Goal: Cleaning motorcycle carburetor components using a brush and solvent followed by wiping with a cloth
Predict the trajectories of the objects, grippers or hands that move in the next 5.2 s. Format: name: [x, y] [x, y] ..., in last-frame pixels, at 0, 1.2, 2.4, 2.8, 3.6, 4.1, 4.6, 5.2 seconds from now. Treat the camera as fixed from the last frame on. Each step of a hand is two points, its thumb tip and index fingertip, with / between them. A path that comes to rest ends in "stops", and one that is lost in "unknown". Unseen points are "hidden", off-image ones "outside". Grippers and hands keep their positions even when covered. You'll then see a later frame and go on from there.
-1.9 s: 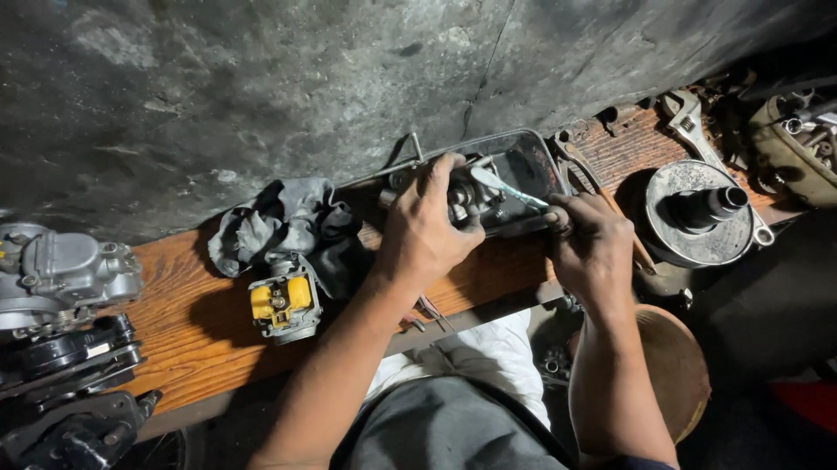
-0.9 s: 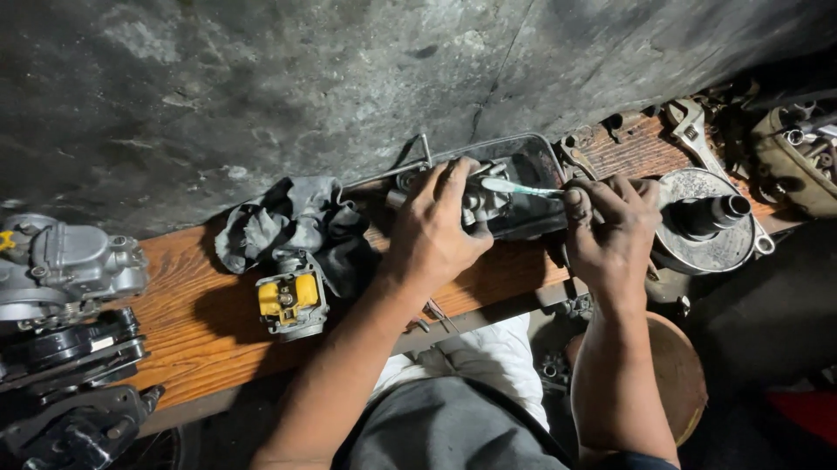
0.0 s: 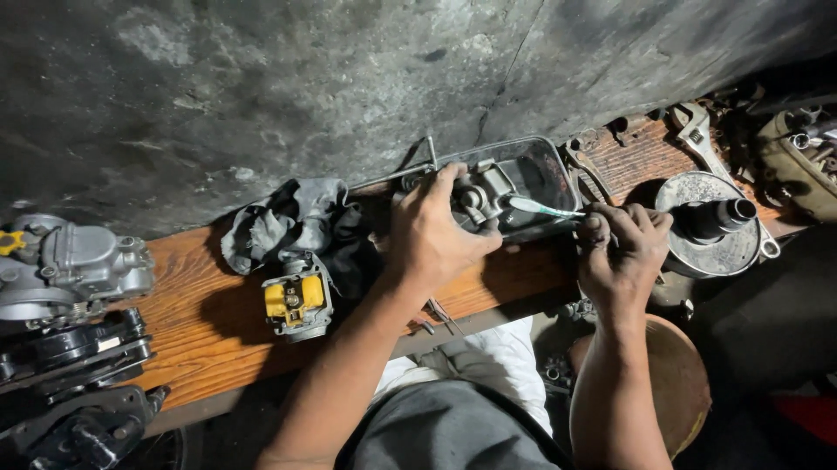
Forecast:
silver metal carburetor float bowl: [483, 195] [484, 194] [486, 183] [465, 176] [467, 185] [494, 195] [498, 192] [491, 186]
white and teal toothbrush: [565, 214] [578, 215] [569, 221] [552, 205] [578, 203] [570, 198] [562, 171] [580, 170]
left hand: [495, 223]/[466, 172] [495, 219]/[462, 170] [500, 205]/[464, 169] [486, 194]/[440, 143] [492, 214]/[470, 154] [497, 235]/[488, 165] [498, 226]/[488, 158] [491, 216]/[478, 146]
right hand: [595, 215]/[586, 213] [610, 221]/[601, 217] [590, 223]/[578, 213] [579, 205]/[583, 205] [607, 208]/[600, 200] [598, 201]/[586, 198] [589, 177]/[590, 174] [613, 172]/[609, 189]

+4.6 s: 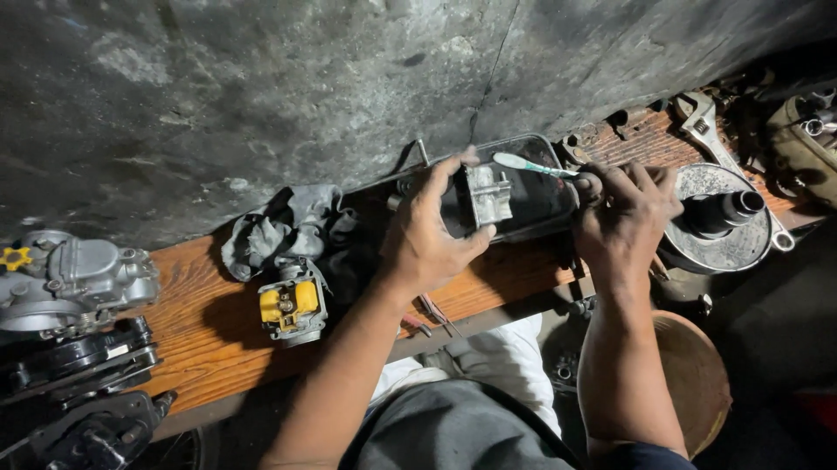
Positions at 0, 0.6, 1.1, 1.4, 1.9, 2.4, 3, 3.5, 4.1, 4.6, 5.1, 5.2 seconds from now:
silver metal carburetor float bowl: [485, 195] [480, 189] [480, 190] [483, 195] [477, 187] [477, 191] [478, 190] [468, 185] [473, 185] [476, 186] [469, 178] [467, 178]
white and teal toothbrush: [553, 171] [572, 168] [529, 215] [534, 184] [526, 218] [526, 188] [534, 175] [551, 185] [565, 180] [569, 193] [561, 211] [566, 204]
left hand: [487, 229]/[474, 161] [482, 219]/[465, 149] [478, 218]/[463, 147] [481, 228]/[471, 152] [471, 220]/[460, 146] [478, 219]/[461, 149] [479, 224]/[459, 153] [480, 219]/[452, 154] [482, 216]/[453, 153] [486, 218]/[457, 151] [481, 208]/[443, 140] [476, 206]/[443, 139]
right hand: [581, 176]/[582, 173] [605, 170]/[603, 187] [553, 211]/[551, 209] [558, 184]/[553, 178] [549, 214]/[544, 212] [554, 192]/[545, 187] [561, 184]/[558, 178] [579, 189]/[573, 183] [590, 188]/[583, 184] [594, 196]/[586, 194] [587, 216]/[586, 208] [603, 208]/[590, 200]

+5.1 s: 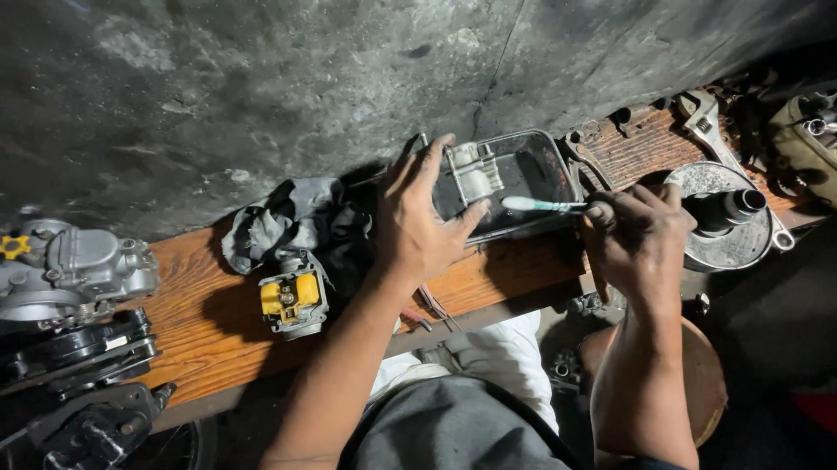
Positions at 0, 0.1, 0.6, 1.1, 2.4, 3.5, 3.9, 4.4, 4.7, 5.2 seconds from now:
silver metal carburetor float bowl: [472, 172] [470, 172] [469, 168] [477, 178] [486, 186] [485, 186] [492, 193] [485, 190] stops
white and teal toothbrush: [564, 206] [568, 199] [544, 192] [534, 193] [538, 199] [538, 224] [549, 161] [536, 197] [572, 166] [567, 177]
left hand: [484, 203]/[447, 134] [479, 200]/[446, 132] [478, 187]/[458, 127] [482, 201]/[459, 135] [486, 223]/[469, 133] [482, 218]/[463, 137] [487, 224]/[474, 146] stops
right hand: [590, 212]/[588, 204] [606, 203]/[592, 195] [553, 212]/[552, 197] [566, 191]/[564, 177] [571, 189]/[556, 188] [568, 221]/[563, 210] [578, 163]/[571, 155] [568, 192]/[560, 183] [600, 166]/[592, 162] [593, 178]/[582, 176]

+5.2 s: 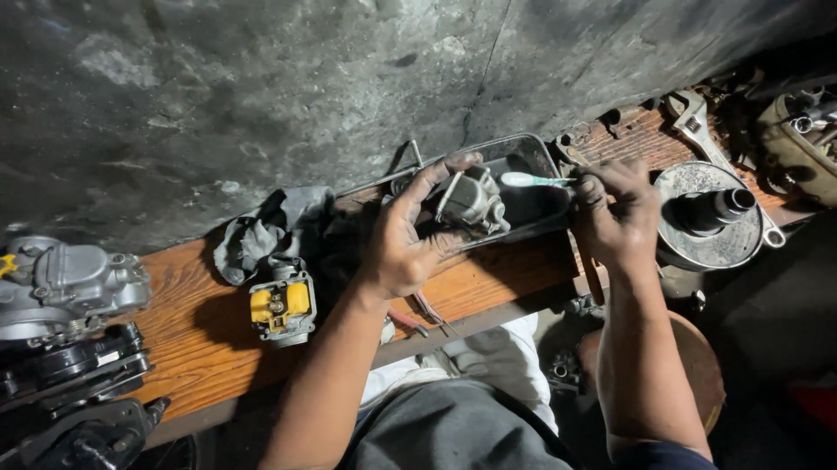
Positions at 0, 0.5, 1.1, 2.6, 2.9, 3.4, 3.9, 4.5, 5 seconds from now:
silver metal carburetor float bowl: [471, 201] [479, 206] [473, 187] [358, 237] [362, 238] [436, 203] [408, 233] stops
white and teal toothbrush: [558, 181] [548, 187] [546, 198] [517, 270] stops
grey cloth rag: [284, 239] [284, 239] [284, 239] [361, 217] [372, 223] [436, 205] [410, 238] [406, 253] [414, 247]
left hand: [477, 231]/[468, 156] [482, 234]/[473, 164] [487, 215]/[429, 133] [368, 228]/[311, 202] [385, 233]/[323, 199] [363, 260]/[357, 240] [383, 256]/[381, 232] [359, 225]/[374, 223] [343, 273]/[338, 204]
right hand: [584, 183]/[574, 181] [571, 189]/[558, 185] [557, 214]/[562, 190] [370, 235]/[390, 157] [384, 249]/[398, 160] [449, 211]/[454, 180] [435, 236]/[436, 240] [382, 283]/[396, 247] [423, 233]/[416, 216]

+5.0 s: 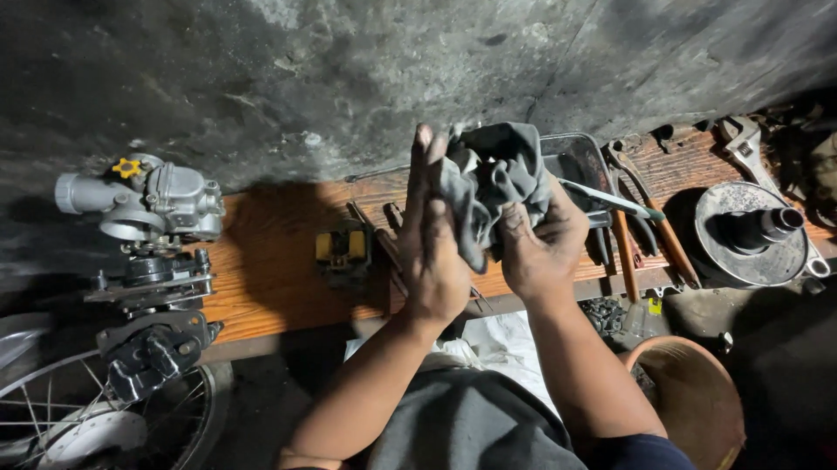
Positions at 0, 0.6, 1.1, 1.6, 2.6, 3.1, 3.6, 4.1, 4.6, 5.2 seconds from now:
silver metal carburetor float bowl: [489, 176] hidden hidden [484, 230] [463, 203] [458, 223] [459, 220] [462, 244] [444, 233] [398, 220]
grey cloth rag: [492, 187] [471, 206] [489, 225] [517, 217] [539, 186] [485, 209] [507, 189] [460, 200] [467, 206] [461, 244]
left hand: [430, 197]/[433, 140] [406, 178]/[430, 176] [474, 182]/[484, 165] [424, 179]/[422, 146] [458, 243]/[434, 165] [465, 258]/[446, 189] [465, 248]/[443, 186] [449, 270]/[444, 217] [444, 268]/[429, 211] [409, 257]/[365, 195]
right hand: [498, 180]/[493, 166] [487, 227]/[488, 200] [494, 252]/[502, 231] [556, 240]/[539, 253] [579, 204]/[560, 152] [480, 242]/[492, 233] [520, 204]/[513, 239] [505, 260]/[464, 189] [458, 272]/[469, 211] [466, 313]/[452, 293]

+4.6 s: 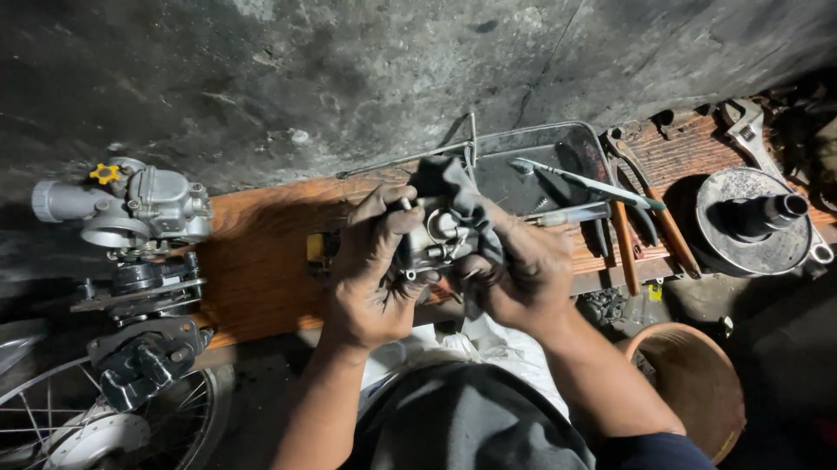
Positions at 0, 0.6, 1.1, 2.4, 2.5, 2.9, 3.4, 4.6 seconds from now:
silver metal carburetor float bowl: [437, 235] [389, 222] [419, 237] [414, 234] [393, 207] [293, 202] [277, 222] [292, 221]
grey cloth rag: [460, 206] [455, 247] [431, 190] [439, 201] [437, 204] [466, 110] [367, 184] [389, 183]
left hand: [438, 272]/[420, 213] [401, 261]/[354, 197] [434, 262]/[383, 202] [451, 250]/[414, 198] [437, 250]/[382, 179] [322, 230]/[233, 189] [273, 258]/[209, 195] [318, 262]/[292, 261]
right hand: [453, 274]/[463, 210] [462, 317]/[448, 296] [422, 269]/[435, 205] [453, 265]/[430, 238] [450, 281]/[436, 258] [554, 70]/[549, 41] [384, 197]/[341, 152] [293, 267]/[289, 169]

